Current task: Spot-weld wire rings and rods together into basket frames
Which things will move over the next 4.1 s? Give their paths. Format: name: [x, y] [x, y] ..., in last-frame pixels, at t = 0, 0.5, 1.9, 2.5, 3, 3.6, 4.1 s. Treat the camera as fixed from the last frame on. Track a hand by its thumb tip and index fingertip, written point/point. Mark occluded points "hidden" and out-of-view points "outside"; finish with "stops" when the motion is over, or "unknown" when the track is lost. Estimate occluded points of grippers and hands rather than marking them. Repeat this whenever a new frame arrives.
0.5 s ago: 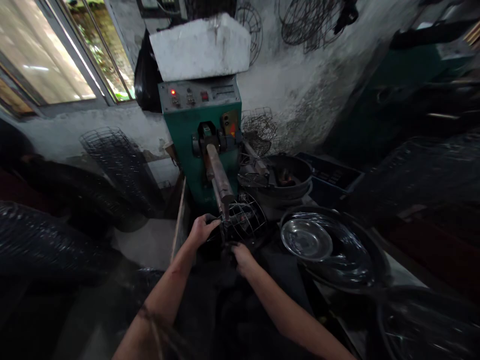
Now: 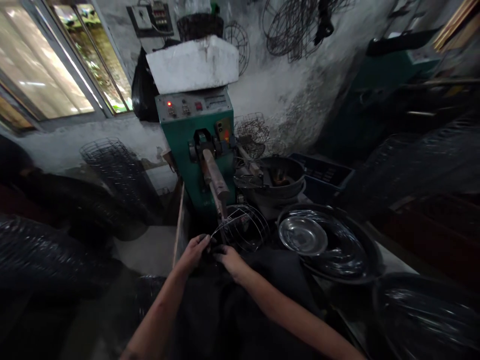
wire basket frame: [240, 230] [227, 236] [200, 267] [202, 303] [243, 247] [207, 264] [213, 284]
left hand: [210, 236]/[212, 244] [229, 231]/[230, 233] [171, 234]/[178, 224] [179, 250]/[186, 240] [159, 213]/[168, 210] [194, 236]/[198, 228] [198, 227]/[201, 228]
right hand: [210, 256]/[212, 254] [227, 257]/[229, 249] [215, 226]/[204, 221] [233, 231]/[228, 224] [255, 186]/[252, 181] [227, 226]/[220, 222] [230, 229]/[221, 222]

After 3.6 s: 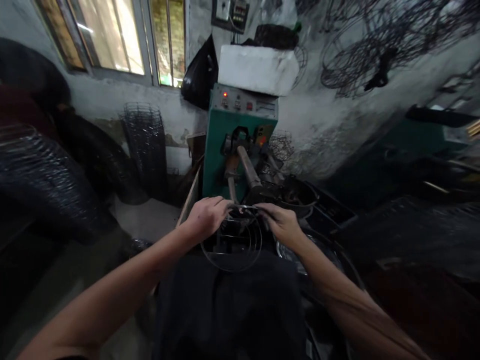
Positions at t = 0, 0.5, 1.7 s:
wire basket frame: [234, 238] [229, 258] [235, 258]

